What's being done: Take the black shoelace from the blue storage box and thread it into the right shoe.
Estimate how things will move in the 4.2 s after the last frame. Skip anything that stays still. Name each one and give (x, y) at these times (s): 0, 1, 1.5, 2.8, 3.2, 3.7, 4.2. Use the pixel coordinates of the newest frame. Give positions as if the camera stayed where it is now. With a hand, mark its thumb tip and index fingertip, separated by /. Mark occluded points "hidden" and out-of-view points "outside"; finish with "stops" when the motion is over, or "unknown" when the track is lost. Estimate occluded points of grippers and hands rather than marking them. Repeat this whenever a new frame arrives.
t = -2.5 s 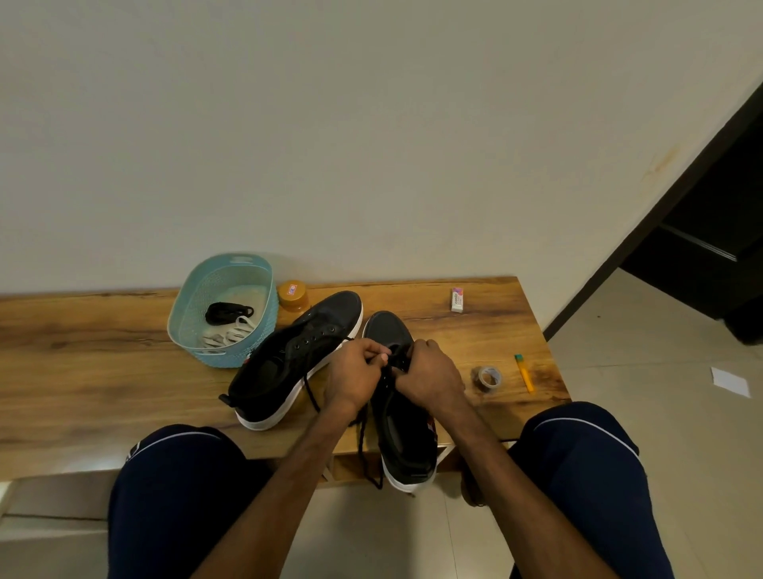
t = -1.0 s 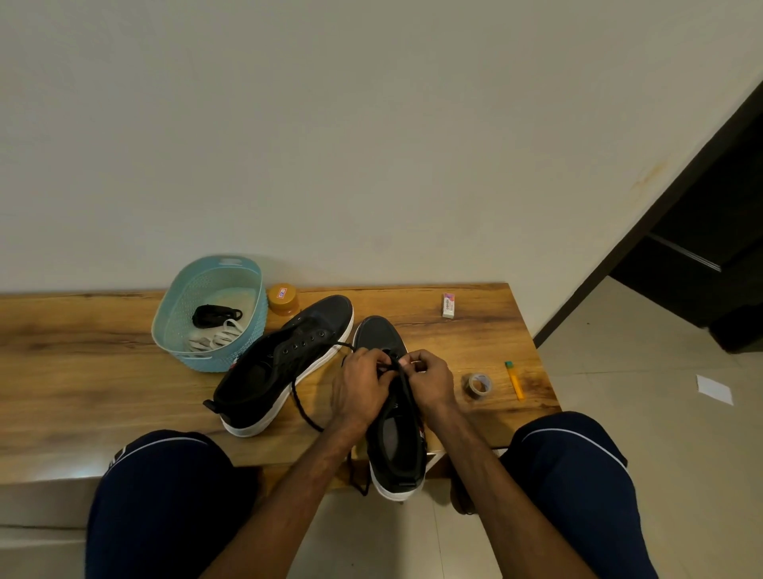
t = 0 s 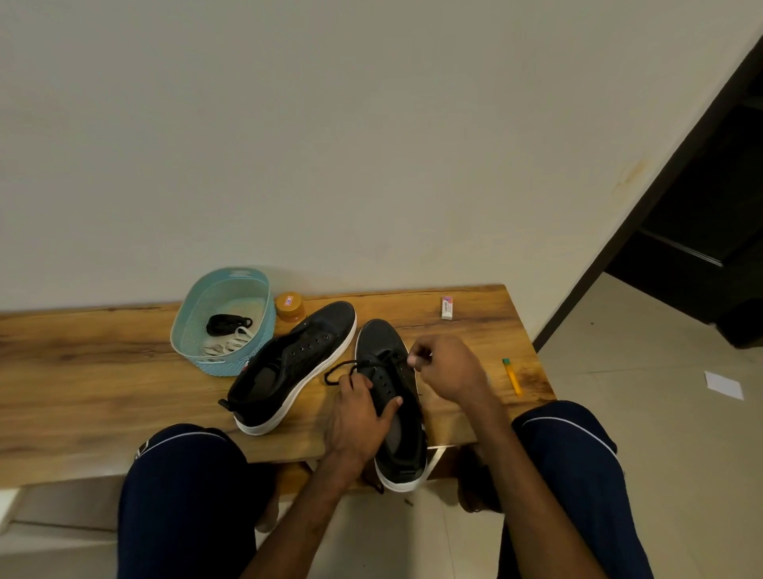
black shoelace: (364, 363) (445, 407) (436, 402) (387, 366) (381, 369) (364, 361) (371, 378)
left hand: (399, 394)/(370, 379) (399, 395)/(372, 380) (397, 385)/(382, 373) (369, 374)/(376, 369) (369, 372)/(377, 376) (320, 344)/(330, 339) (371, 372)/(371, 372)
right hand: (414, 357)/(412, 360) (429, 380)/(429, 382) (456, 365)/(445, 358) (390, 377)/(390, 356) (389, 377)/(386, 359) (375, 381)/(377, 366) (379, 381)/(381, 360)

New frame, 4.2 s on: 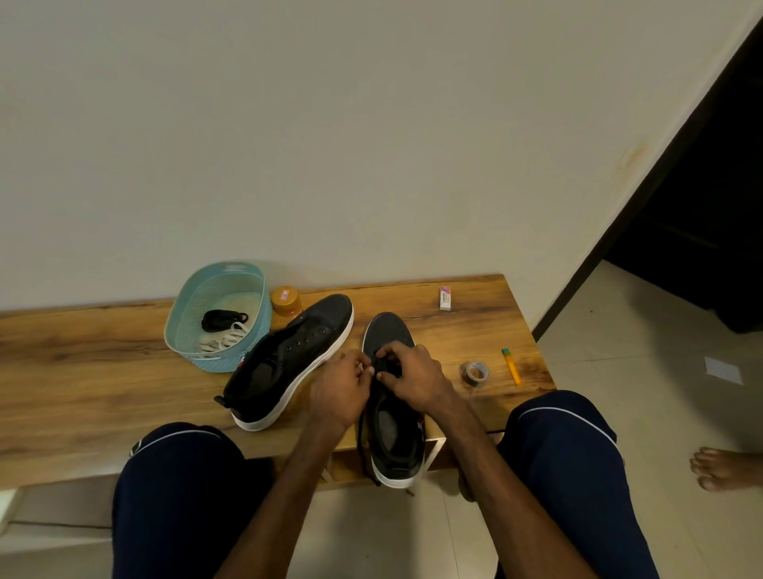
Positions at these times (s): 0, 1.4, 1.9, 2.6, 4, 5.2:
black shoelace: (368, 370) (361, 394) (371, 374) (349, 366) (352, 402) (313, 382)
left hand: (369, 365)/(368, 364) (351, 372)/(343, 373) (378, 367)/(377, 372) (315, 305)/(329, 297) (366, 355)/(371, 357) (391, 360)/(387, 361)
right hand: (376, 374)/(378, 352) (382, 377)/(386, 346) (383, 378)/(387, 346) (346, 367)/(344, 365) (387, 341)/(390, 336) (414, 372)/(405, 366)

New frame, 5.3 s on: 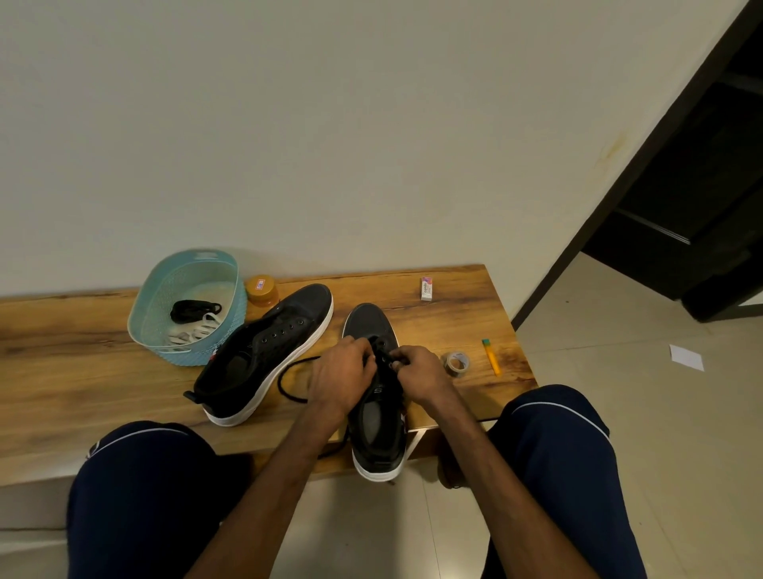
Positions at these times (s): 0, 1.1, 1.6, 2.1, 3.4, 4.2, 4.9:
black shoelace: (290, 376) (411, 358) (399, 353) (371, 363) (370, 360) (361, 365) (321, 358)
left hand: (373, 351)/(368, 353) (378, 374)/(334, 345) (373, 379)/(322, 354) (373, 385)/(325, 351) (350, 366)/(351, 364) (344, 368)/(352, 372) (241, 302)/(254, 300)
right hand: (395, 364)/(385, 359) (434, 311)/(429, 316) (399, 319)/(400, 320) (382, 362)/(380, 355) (377, 362)/(374, 359) (360, 368)/(362, 368) (354, 380)/(364, 364)

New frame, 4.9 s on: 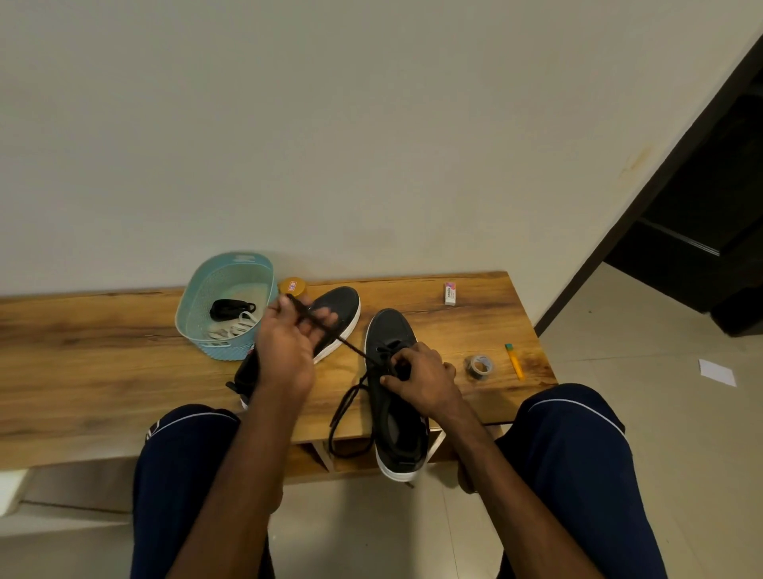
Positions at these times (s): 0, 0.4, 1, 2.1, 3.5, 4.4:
black shoelace: (355, 353) (381, 365) (346, 405) (364, 405) (344, 355) (360, 355)
left hand: (284, 299)/(296, 297) (380, 367)/(373, 370) (318, 434)/(313, 420) (367, 359)/(367, 365) (322, 300)/(330, 293) (343, 332)/(342, 325)
right hand: (383, 377)/(392, 363) (384, 378)/(392, 364) (384, 383)/(399, 353) (385, 381)/(409, 355) (342, 375)/(334, 384) (406, 350)/(388, 337)

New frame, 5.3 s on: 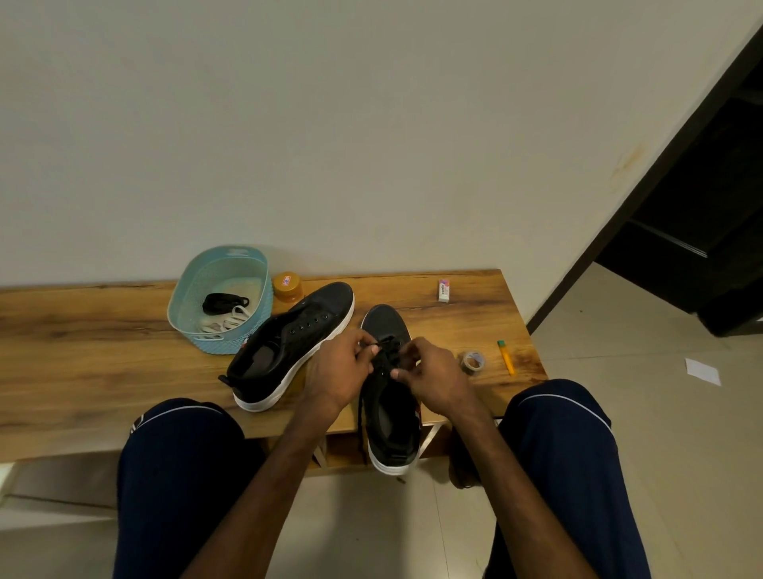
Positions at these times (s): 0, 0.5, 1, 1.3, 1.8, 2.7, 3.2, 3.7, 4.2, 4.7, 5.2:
black shoelace: (381, 355) (390, 356) (394, 360) (396, 360) (424, 358) (434, 345) (428, 378) (380, 360) (371, 368) (375, 362) (345, 353)
left hand: (374, 343)/(377, 343) (391, 358)/(386, 358) (399, 363)/(394, 359) (398, 363)/(391, 351) (398, 382)/(345, 351) (397, 384)/(362, 364) (381, 368)/(377, 363) (370, 368)/(374, 368) (351, 352)/(356, 350) (367, 371)/(362, 370) (246, 307)/(271, 305)
right hand: (393, 372)/(401, 353) (410, 374)/(402, 364) (411, 375)/(399, 361) (406, 361)/(402, 366) (501, 291)/(493, 291) (470, 349)/(468, 362) (432, 346)/(427, 342) (384, 367)/(385, 370) (373, 382)/(386, 365) (384, 390)/(421, 346) (386, 380)/(420, 356)

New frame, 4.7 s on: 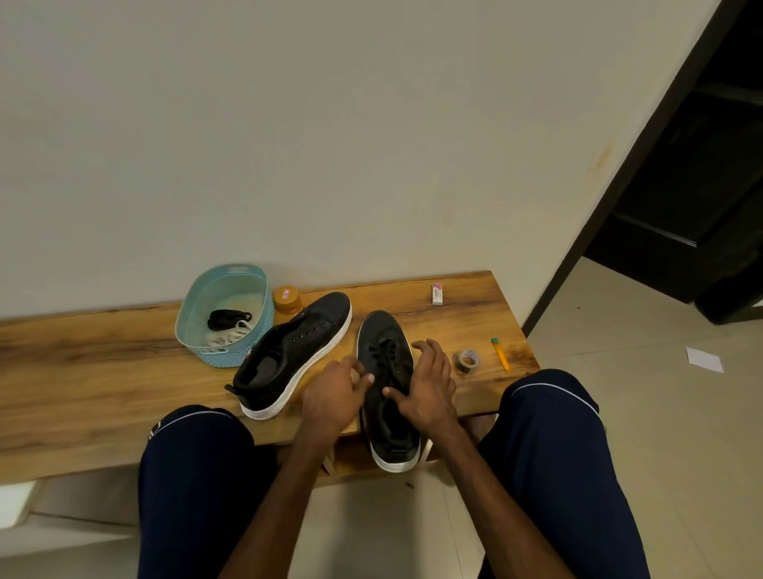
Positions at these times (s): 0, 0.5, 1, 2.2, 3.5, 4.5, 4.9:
black shoelace: (372, 364) (341, 354) (359, 381) (346, 371) (353, 376) (383, 361) (391, 361)
left hand: (365, 372)/(360, 372) (247, 317)/(270, 314) (343, 384)/(342, 389) (335, 326)/(351, 327) (330, 345)/(327, 328) (380, 368)/(379, 368) (391, 367)/(388, 365)
right hand: (382, 390)/(416, 346) (384, 380)/(416, 356) (385, 382)/(411, 362) (373, 365)/(371, 352) (384, 375)/(376, 372) (389, 384)/(400, 369) (405, 372)/(400, 370)

